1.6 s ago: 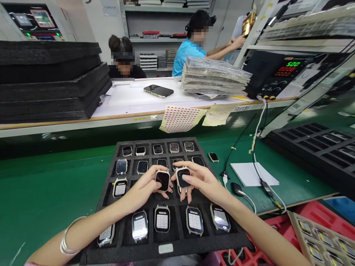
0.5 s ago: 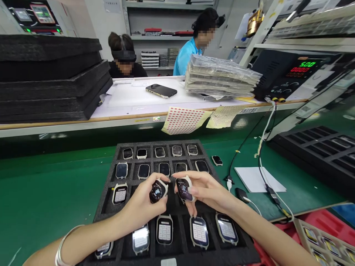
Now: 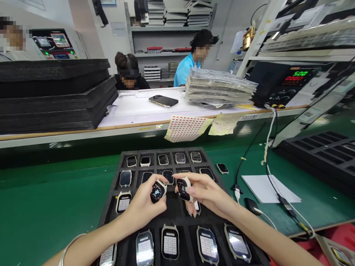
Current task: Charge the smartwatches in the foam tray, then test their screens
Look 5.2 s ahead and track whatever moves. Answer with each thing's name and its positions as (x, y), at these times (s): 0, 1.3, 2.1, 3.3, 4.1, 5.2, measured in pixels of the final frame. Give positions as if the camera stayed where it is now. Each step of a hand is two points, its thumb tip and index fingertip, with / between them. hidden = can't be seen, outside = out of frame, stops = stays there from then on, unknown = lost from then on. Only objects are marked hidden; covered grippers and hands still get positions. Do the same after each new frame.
silver smartwatch: (158, 191) (158, 188) (164, 192) (158, 197) stops
silver smartwatch: (184, 188) (182, 198) (188, 194) (186, 202) stops
left hand: (163, 196)/(168, 183) (166, 197)/(167, 179) (164, 198)/(170, 181) (166, 204)/(170, 191) (166, 207)/(171, 194) (163, 204)/(167, 192)
right hand: (186, 190)/(172, 176) (188, 187)/(173, 172) (188, 190)/(178, 173) (187, 207)/(174, 188) stops

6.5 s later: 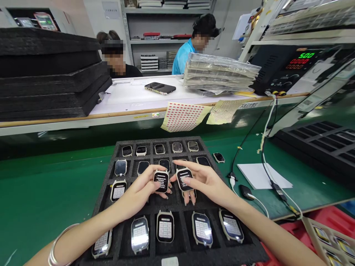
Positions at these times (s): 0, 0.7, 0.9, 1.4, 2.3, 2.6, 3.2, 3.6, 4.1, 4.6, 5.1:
silver smartwatch: (161, 181) (161, 184) (161, 184) (165, 186) (163, 210) stops
silver smartwatch: (185, 179) (209, 185) (212, 187) (218, 209) stops
silver smartwatch: (203, 161) (203, 161) (203, 161) (201, 162) (210, 173) (220, 165) (166, 155) (164, 162) (161, 162) (142, 169) (150, 168)
silver smartwatch: (120, 167) (120, 167) (120, 167) (120, 167) (120, 167) (115, 182) (124, 169) (133, 160) (137, 165) (134, 166) (133, 167)
black foam tray with slots: (166, 197) (166, 197) (166, 197) (166, 197) (166, 208) (167, 203) stops
left hand: (160, 180)/(168, 170) (169, 180)/(168, 173) (168, 179)/(168, 174) (172, 198)/(171, 170) (102, 190)/(108, 179) (111, 179)/(110, 173) (126, 162)/(128, 164) (141, 159)/(144, 147) (143, 168)/(145, 149) (139, 170)/(142, 151) (139, 170)/(142, 151)
right hand: (182, 178)/(173, 160) (211, 196)/(200, 171) (209, 181)/(199, 166) (196, 163)/(198, 158) (202, 170)/(205, 168) (209, 161)/(210, 160) (172, 154)/(163, 141) (173, 162)/(161, 147) (170, 161)/(160, 148) (155, 167)/(144, 152) (159, 169)/(150, 154)

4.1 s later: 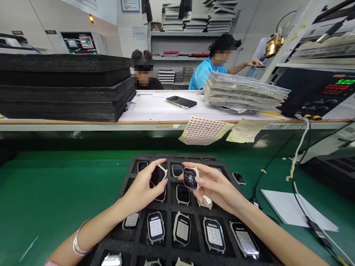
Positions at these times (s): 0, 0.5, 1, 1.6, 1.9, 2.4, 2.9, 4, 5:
silver smartwatch: (191, 177) (182, 181) (184, 181) (185, 181) (185, 183) (182, 177) (183, 180) (191, 186) (188, 186)
silver smartwatch: (158, 175) (155, 177) (154, 177) (153, 174) (153, 175) (158, 174) (163, 177) (161, 188) (156, 180)
left hand: (165, 180)/(167, 161) (162, 181)/(165, 163) (161, 181)/(164, 162) (160, 180)/(163, 162) (160, 177)/(162, 161) (160, 172)/(165, 163) (162, 177)/(168, 168) (169, 189)/(165, 176) (164, 183)/(166, 168)
right hand: (196, 177)/(184, 162) (187, 182)/(174, 164) (188, 183)/(176, 166) (188, 182)/(177, 167) (187, 183)/(176, 168) (186, 176)/(176, 165) (185, 178)/(176, 165) (193, 194)/(176, 172) (190, 188)/(177, 171)

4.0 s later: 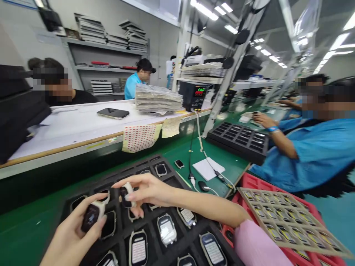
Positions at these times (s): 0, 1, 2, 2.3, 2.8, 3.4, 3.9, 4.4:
silver smartwatch: (126, 194) (124, 196) (126, 191) (122, 186) (126, 186) (122, 188) (170, 177) (165, 182)
silver smartwatch: (93, 216) (76, 214) (74, 211) (78, 201) (87, 202) (86, 202) (82, 206) (69, 207)
left hand: (109, 209)/(105, 196) (100, 207)/(101, 188) (99, 202)/(100, 187) (101, 197)/(98, 181) (96, 196)/(103, 180) (98, 201)/(103, 184) (101, 197)/(104, 187) (94, 210)/(94, 183)
right hand: (129, 201)/(112, 187) (124, 198)/(111, 186) (125, 192)/(113, 178) (124, 186)/(114, 172) (125, 184)/(116, 172) (122, 204)/(114, 175) (170, 184)/(162, 171) (162, 182)/(154, 176)

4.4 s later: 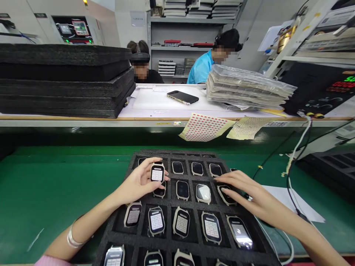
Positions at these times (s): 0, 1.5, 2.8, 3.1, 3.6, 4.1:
silver smartwatch: (158, 173) (134, 182) stops
silver smartwatch: (160, 190) (166, 174) (161, 175) (161, 175) (161, 176) (158, 173)
silver smartwatch: (203, 193) (190, 174) (188, 179) (189, 181) (189, 181) (191, 179)
left hand: (163, 182)/(164, 160) (173, 165)/(173, 164) (167, 179)/(172, 165) (167, 180)/(171, 165) (166, 179)/(171, 164) (163, 177)/(168, 162)
right hand: (223, 191)/(213, 180) (194, 172)/(181, 159) (190, 180)/(178, 164) (191, 182)/(179, 167) (192, 180)/(179, 166) (194, 180)/(181, 167)

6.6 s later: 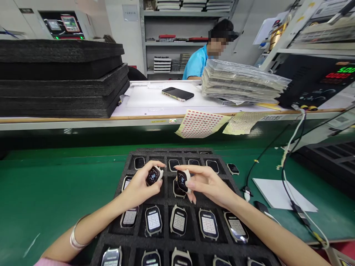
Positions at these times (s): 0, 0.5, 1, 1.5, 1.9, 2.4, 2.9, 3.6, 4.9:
silver smartwatch: (154, 175) (152, 172) (151, 174) (153, 172) (161, 174) (162, 175) (156, 177) (154, 175) (153, 175)
silver smartwatch: (183, 180) (183, 181) (184, 179) (183, 178) (185, 174) (185, 175) (183, 177) (183, 181) (184, 180)
left hand: (159, 180)/(165, 167) (158, 176)/(162, 163) (158, 177)/(162, 163) (161, 176)/(163, 160) (160, 176)/(167, 161) (162, 175)/(169, 163) (161, 183)/(165, 171) (160, 181)/(165, 168) (159, 179)/(163, 166)
right hand: (185, 182)/(174, 168) (186, 182)/(173, 168) (187, 180)/(175, 167) (188, 177)/(175, 162) (186, 168)/(176, 160) (184, 171)/(177, 160) (185, 180)/(176, 166) (185, 184)/(173, 167) (186, 182)/(174, 166)

